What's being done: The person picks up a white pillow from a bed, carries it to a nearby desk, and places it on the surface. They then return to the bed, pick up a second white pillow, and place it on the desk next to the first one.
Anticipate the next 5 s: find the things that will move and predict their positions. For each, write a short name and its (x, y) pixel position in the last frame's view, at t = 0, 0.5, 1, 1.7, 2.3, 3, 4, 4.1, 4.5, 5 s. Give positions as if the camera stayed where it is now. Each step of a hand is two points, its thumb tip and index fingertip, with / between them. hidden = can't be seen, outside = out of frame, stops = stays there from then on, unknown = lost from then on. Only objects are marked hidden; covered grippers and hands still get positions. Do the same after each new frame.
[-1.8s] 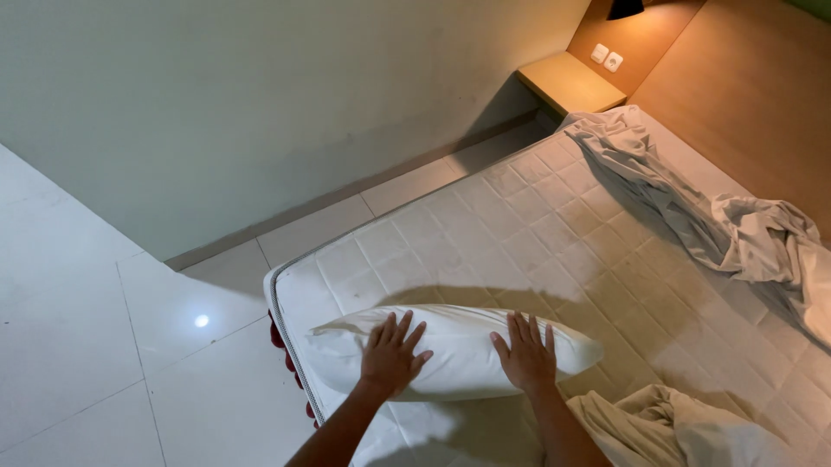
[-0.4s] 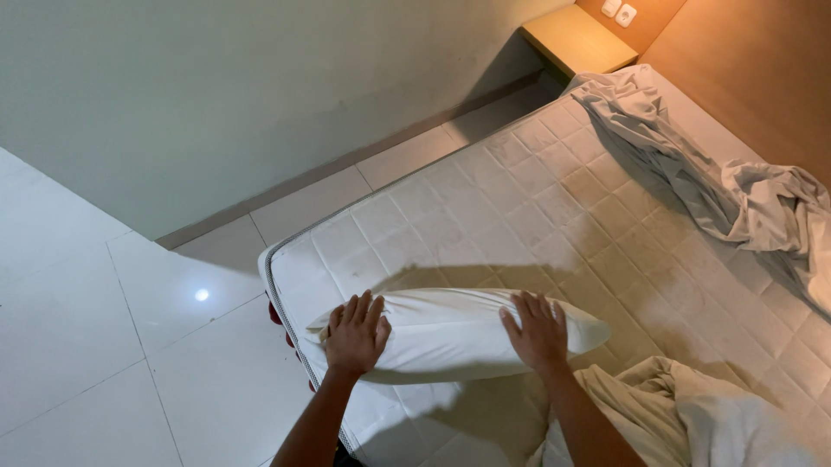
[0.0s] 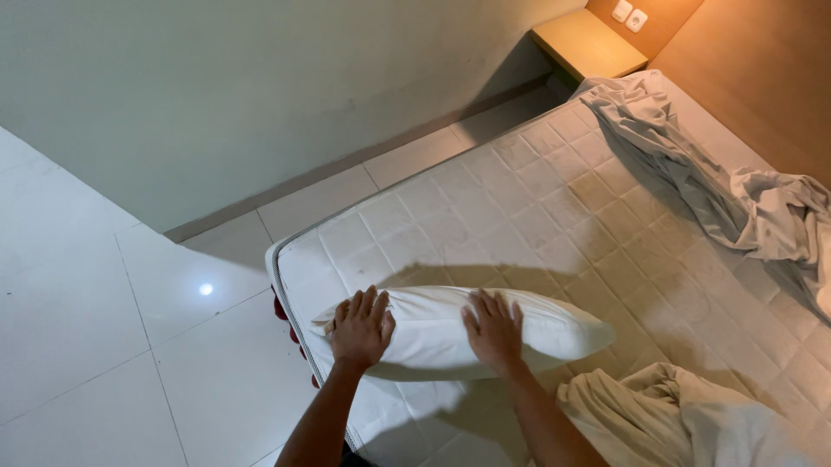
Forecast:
left hand: (387, 316)/(383, 293) (430, 338)/(427, 308) (443, 344)/(430, 306) (448, 348)/(431, 288) (446, 339)/(440, 296) (454, 327)/(442, 297) (450, 336)/(445, 301) (450, 335)/(445, 300) (454, 337)/(447, 303) (452, 329)/(450, 293)
right hand: (465, 313)/(473, 295) (421, 364)/(430, 308) (479, 361)/(497, 296) (461, 352)/(479, 295) (453, 336)/(460, 294) (452, 339)/(461, 296) (461, 316)/(460, 298) (458, 321)/(461, 298) (452, 344)/(461, 296) (456, 325)/(461, 291)

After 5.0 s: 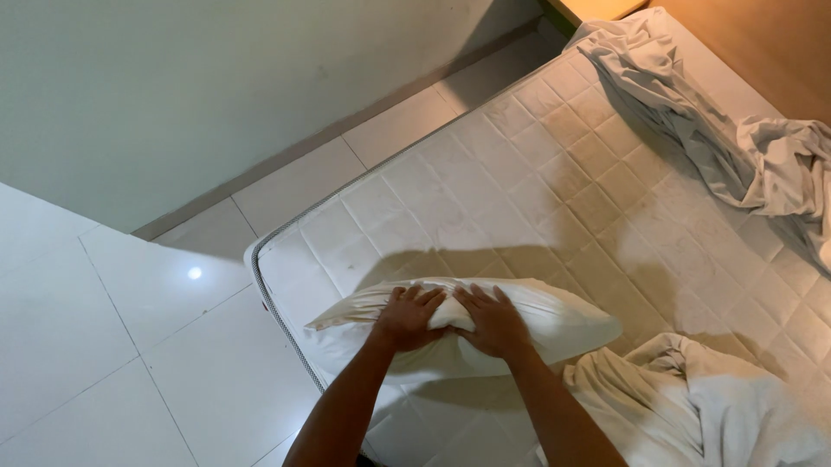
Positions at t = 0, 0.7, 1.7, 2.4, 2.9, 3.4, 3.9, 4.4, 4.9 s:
white pillow: (457, 328) (456, 306) (449, 293) (417, 335) (281, 457) outside outside outside hidden
left hand: (448, 334)/(444, 292) (446, 307)/(442, 277) (434, 309)/(437, 288) (400, 340)/(397, 323) outside outside outside unknown
right hand: (452, 331)/(456, 291) (452, 308)/(452, 274) (450, 312)/(447, 281) (418, 333)/(411, 304) (285, 461)/(237, 454) outside outside unknown

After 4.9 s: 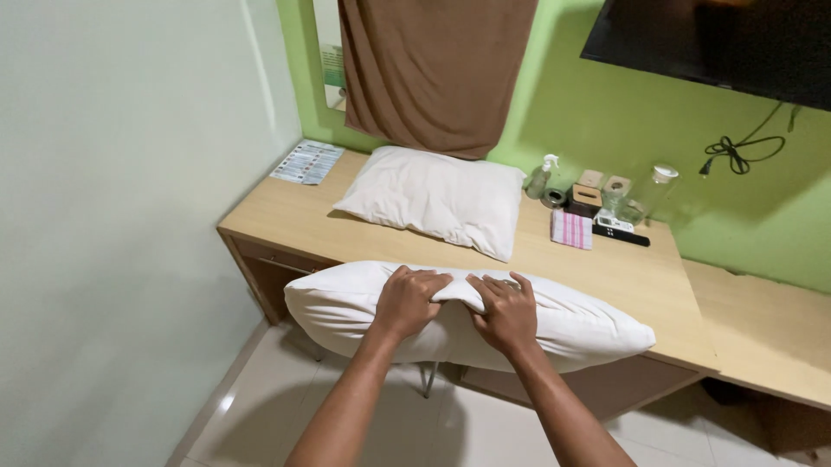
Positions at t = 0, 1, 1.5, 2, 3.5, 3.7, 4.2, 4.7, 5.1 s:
white pillow: (460, 318) (432, 246) (437, 211) stops
left hand: (433, 300)/(449, 279) (417, 206)/(422, 196) (421, 190)/(423, 169) (423, 181)/(421, 167) (419, 170)/(417, 154) (419, 168)/(417, 154) (420, 167)/(419, 153) (420, 168)/(418, 153) (405, 174)/(406, 158)
right hand: (476, 310)/(470, 278) (432, 219)/(437, 202) (436, 186)/(445, 167) (448, 188)/(456, 172) (450, 178)/(458, 163) stops

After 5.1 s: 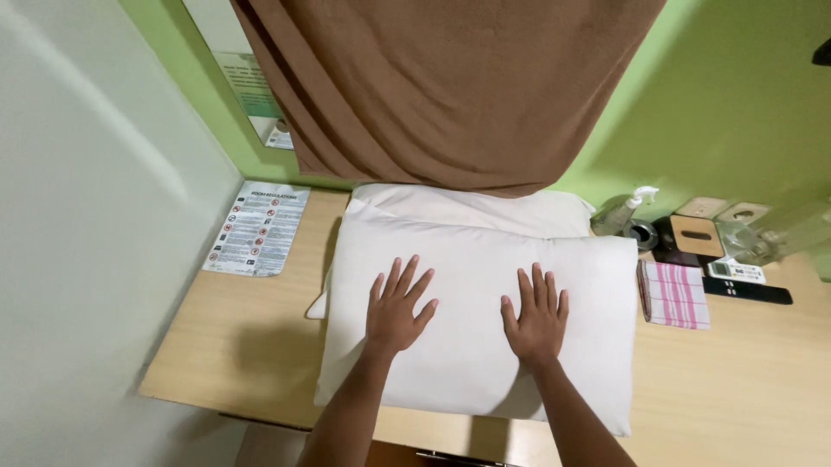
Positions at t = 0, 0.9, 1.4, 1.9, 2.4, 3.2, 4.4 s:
left hand: (434, 302)/(430, 270) (424, 298)/(421, 267) (426, 294)/(423, 263) (427, 295)/(424, 262) (428, 292)/(424, 260) (428, 257)/(404, 224) (438, 243)/(439, 242)
right hand: (505, 300)/(522, 271) (470, 299)/(482, 267) (475, 295)/(483, 266) (475, 294)/(484, 265) (475, 295)/(485, 266) (446, 265)/(462, 235) (458, 250)/(462, 241)

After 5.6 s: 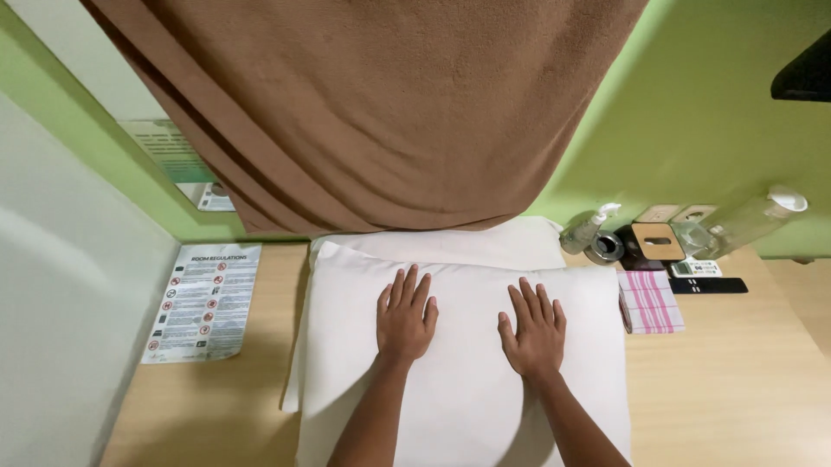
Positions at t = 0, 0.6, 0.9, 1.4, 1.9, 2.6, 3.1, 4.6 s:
left hand: (432, 300)/(426, 275) (432, 296)/(426, 272) (432, 296)/(426, 273) (433, 294)/(426, 271) (431, 305)/(425, 280) (446, 391)/(452, 357) (419, 363)/(412, 329) (431, 434)/(419, 392)
right hand: (504, 317)/(514, 288) (504, 310)/(512, 284) (502, 308)/(510, 280) (499, 299)/(503, 270) (497, 313)/(507, 280) (483, 370)/(497, 332) (476, 377)/(489, 341) (486, 446)/(499, 400)

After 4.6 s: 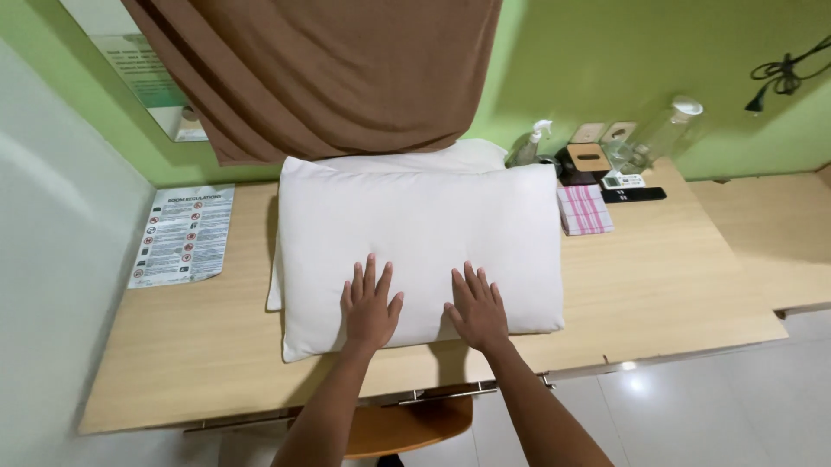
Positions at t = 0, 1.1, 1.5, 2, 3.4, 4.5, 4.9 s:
left hand: (400, 296)/(388, 264) outside outside outside outside outside outside
right hand: (446, 302)/(456, 267) outside outside unknown

